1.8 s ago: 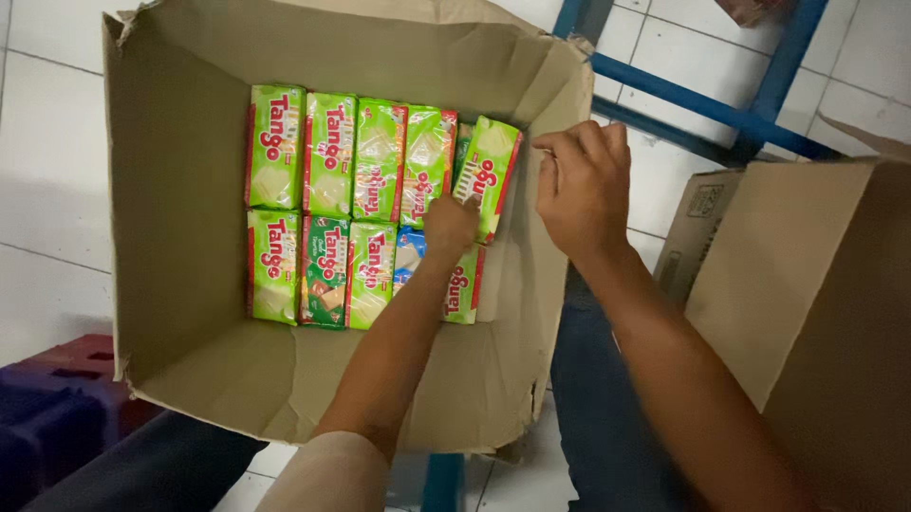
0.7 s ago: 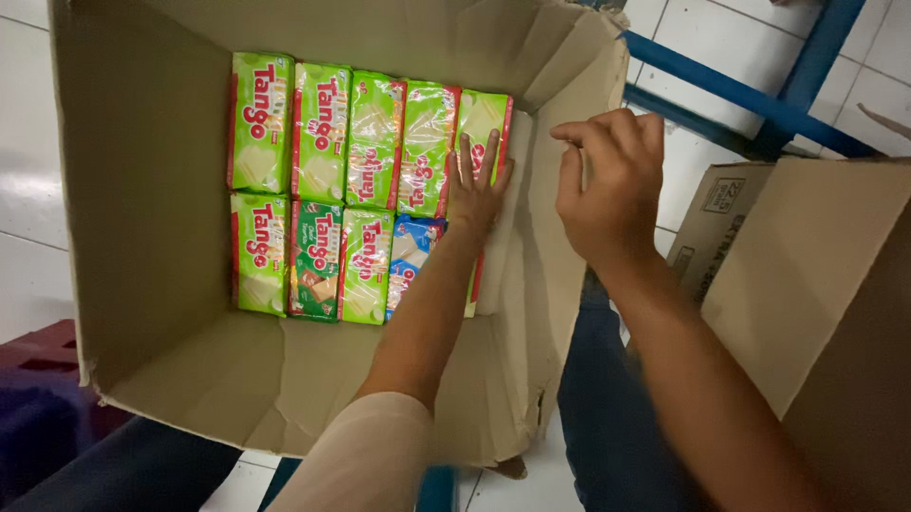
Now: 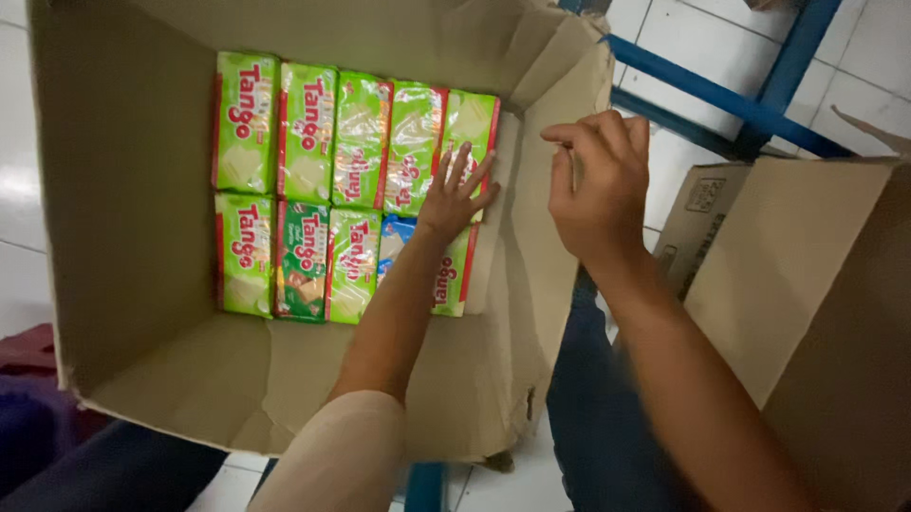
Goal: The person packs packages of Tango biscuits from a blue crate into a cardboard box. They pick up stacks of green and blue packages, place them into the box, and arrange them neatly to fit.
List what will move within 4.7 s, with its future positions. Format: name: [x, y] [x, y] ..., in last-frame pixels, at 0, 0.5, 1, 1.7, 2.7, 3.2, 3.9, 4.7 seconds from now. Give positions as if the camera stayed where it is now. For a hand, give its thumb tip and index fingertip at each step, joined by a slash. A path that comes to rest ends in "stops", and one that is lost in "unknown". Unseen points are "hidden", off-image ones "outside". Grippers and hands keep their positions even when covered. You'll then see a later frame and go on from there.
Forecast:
light green Tango wafer stack: [468, 149] [525, 235] stops
dark green Tango wafer stack: hidden hidden outside outside outside hidden [195, 500] [497, 336]
left hand: [476, 201]/[495, 188] [482, 280]/[490, 253] outside outside outside outside outside/[29, 487] [468, 282]/[456, 252]
right hand: [564, 151]/[546, 143] [603, 227]/[596, 216] [523, 252]/[513, 231] unknown

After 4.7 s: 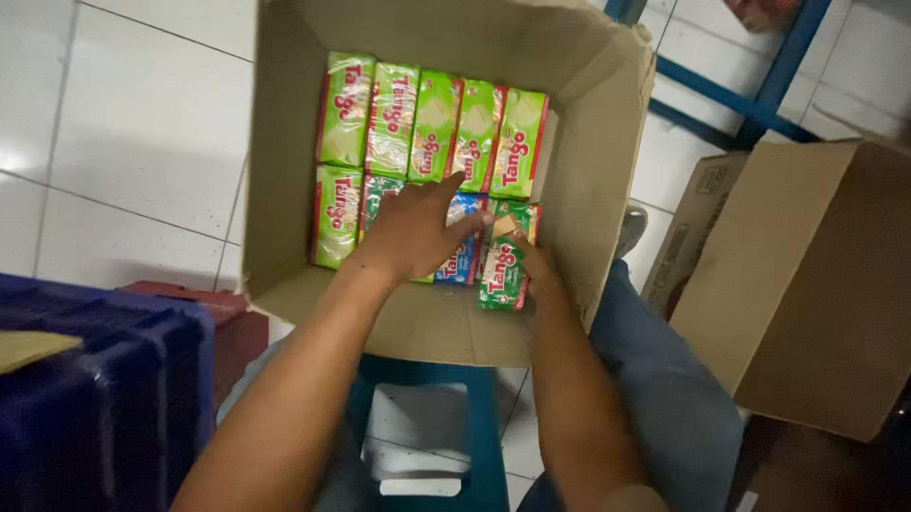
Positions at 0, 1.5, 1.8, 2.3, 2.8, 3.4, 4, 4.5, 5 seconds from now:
left hand: [490, 211]/[462, 179] [469, 217]/[454, 199] [446, 231]/[451, 204] [429, 243]/[449, 208] [424, 243]/[443, 205] [421, 235]/[441, 207] [377, 208]/[395, 179] [303, 194]/[302, 199] [273, 223]/[245, 166]
right hand: [516, 230]/[508, 246] [497, 228]/[511, 244] [487, 227]/[499, 248] [518, 188]/[529, 191] [493, 219]/[511, 237] [486, 215]/[496, 239] [489, 226]/[481, 245] [486, 235]/[480, 259] [363, 233]/[363, 225]

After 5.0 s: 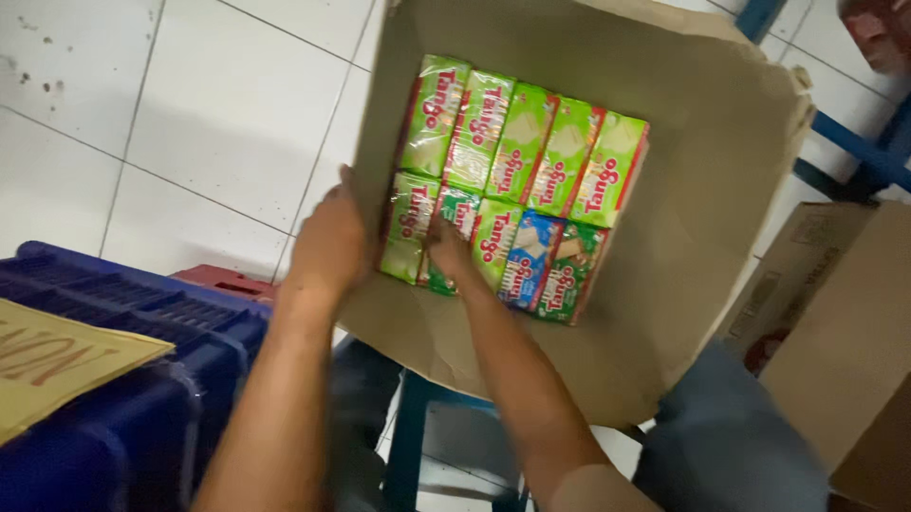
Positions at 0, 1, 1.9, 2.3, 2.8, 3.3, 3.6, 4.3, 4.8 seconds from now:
blue Tango wafer stack: hidden hidden outside outside outside outside hidden [652, 244] [646, 199]
left hand: [360, 234]/[338, 170] [271, 460]/[209, 368] outside outside outside outside outside [508, 380]/[516, 323] [542, 360]/[551, 306]
right hand: [429, 242]/[428, 233] [524, 300]/[535, 307] unknown

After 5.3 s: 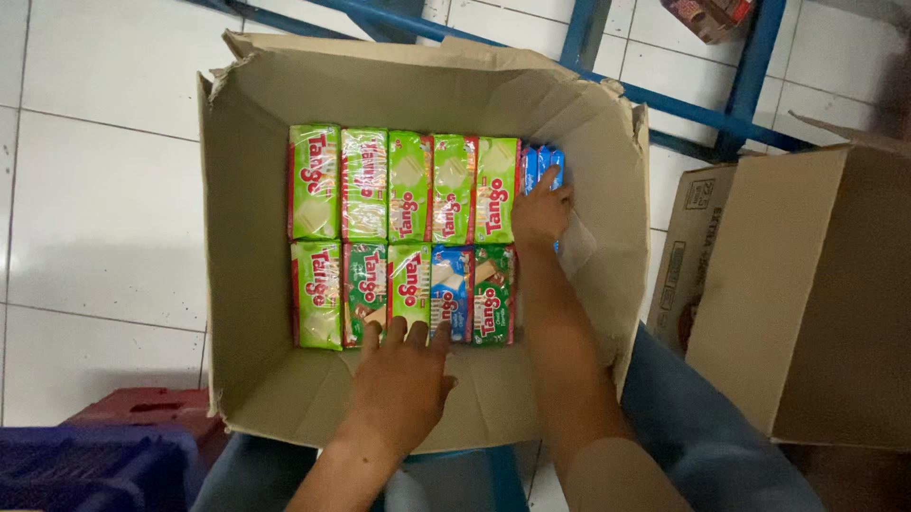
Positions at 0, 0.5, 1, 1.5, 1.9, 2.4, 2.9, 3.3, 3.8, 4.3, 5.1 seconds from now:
blue Tango wafer stack: [541, 189] [545, 207] [538, 279] [542, 273] [540, 274] [535, 306] [549, 305] [538, 303] [541, 268] [536, 274] [537, 279]
left hand: [454, 383]/[446, 326] [457, 376]/[450, 318] [454, 367]/[450, 319] [452, 369]/[449, 319] [453, 370]/[450, 320] [452, 368]/[449, 324] [452, 374]/[444, 328] [453, 368]/[446, 324] [449, 366]/[447, 323] [442, 377]/[440, 326] [563, 291]/[535, 272]
right hand: [520, 195]/[558, 169] [522, 217]/[557, 190] [516, 285]/[550, 262] [516, 279]/[556, 246] [515, 283]/[554, 247] [519, 296]/[545, 274] [524, 276]/[538, 282] [536, 277]/[537, 292] [519, 277]/[551, 249] [513, 280]/[532, 257] [632, 240]/[661, 177]

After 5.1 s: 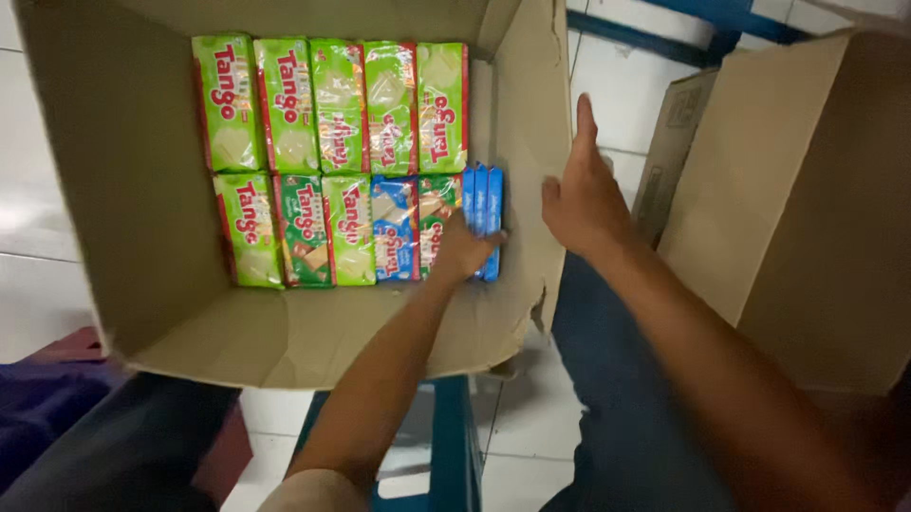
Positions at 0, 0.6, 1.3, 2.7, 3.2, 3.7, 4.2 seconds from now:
blue Tango wafer stack: [484, 220] [493, 198] [492, 207] stops
left hand: [503, 234]/[478, 213] [509, 236]/[470, 196] [513, 233]/[466, 190] [511, 210]/[488, 168] [514, 218]/[487, 161] [511, 210]/[505, 152] [511, 198]/[497, 172]
right hand: [551, 176]/[585, 96] [555, 173]/[574, 99] [562, 182]/[576, 99] [569, 180]/[581, 106] [552, 199]/[556, 144] [563, 206]/[562, 161] [560, 203]/[560, 151]

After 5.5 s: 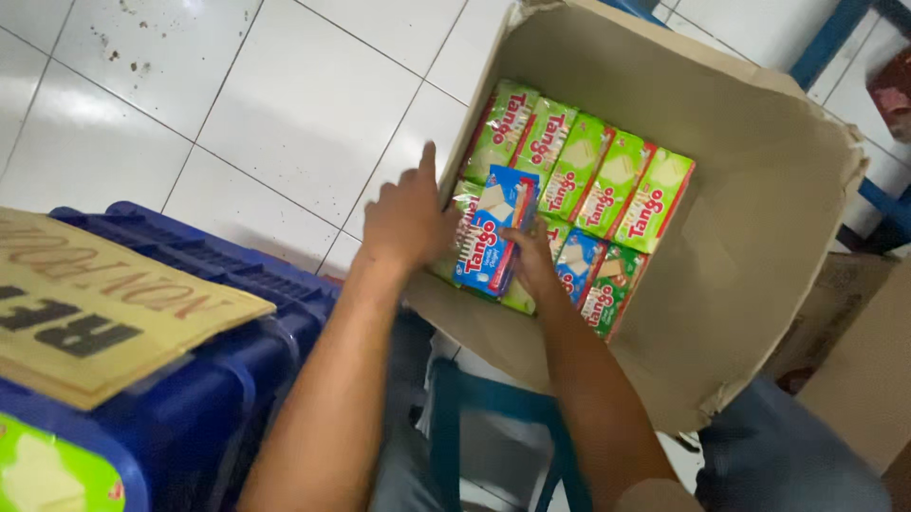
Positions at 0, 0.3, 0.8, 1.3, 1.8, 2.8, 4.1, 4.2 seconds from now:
blue Tango wafer stack: [495, 230] [468, 226] [470, 226] [469, 225] [467, 223] [457, 223] [457, 223] hidden
left hand: [459, 212]/[427, 145] [445, 227]/[424, 178] [445, 229]/[433, 204] [440, 243]/[433, 202] [440, 222]/[431, 197] [428, 216]/[428, 200] outside outside
right hand: [491, 226]/[522, 210] [468, 238]/[484, 211] [463, 231]/[486, 230] [464, 237]/[473, 242] [450, 270]/[466, 229] [530, 325]/[512, 313] [417, 347]/[394, 307] [290, 391]/[253, 364]

